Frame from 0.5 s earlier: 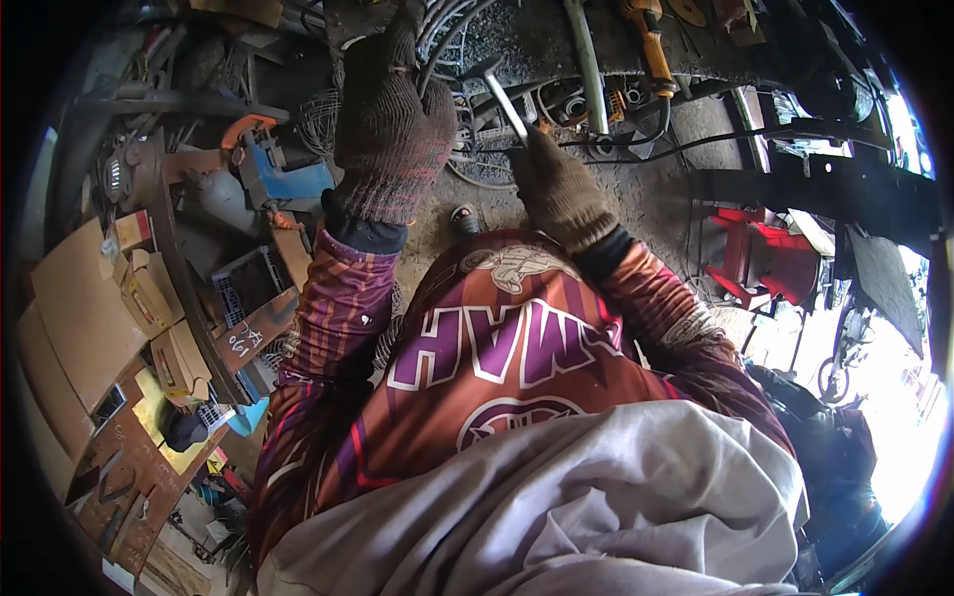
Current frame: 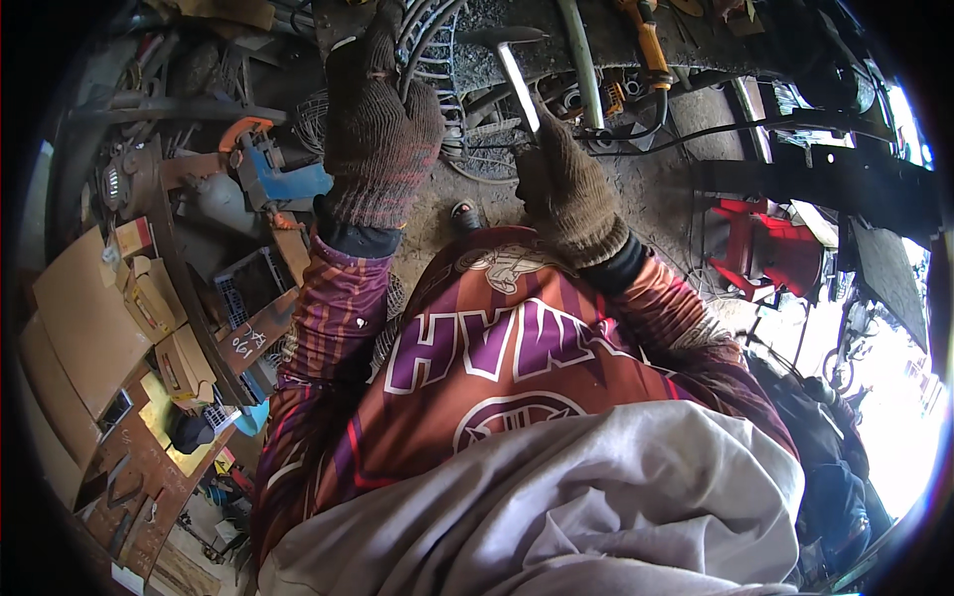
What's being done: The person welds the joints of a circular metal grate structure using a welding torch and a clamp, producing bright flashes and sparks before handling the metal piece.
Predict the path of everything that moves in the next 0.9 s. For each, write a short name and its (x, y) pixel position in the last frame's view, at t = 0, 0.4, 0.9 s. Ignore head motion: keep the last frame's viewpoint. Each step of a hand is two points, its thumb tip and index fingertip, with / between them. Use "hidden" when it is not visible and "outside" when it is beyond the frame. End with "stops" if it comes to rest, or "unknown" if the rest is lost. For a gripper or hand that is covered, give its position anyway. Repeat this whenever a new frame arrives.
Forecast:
left hand: (426, 80)/(399, 13) (415, 82)/(386, 25) (415, 85)/(388, 29)

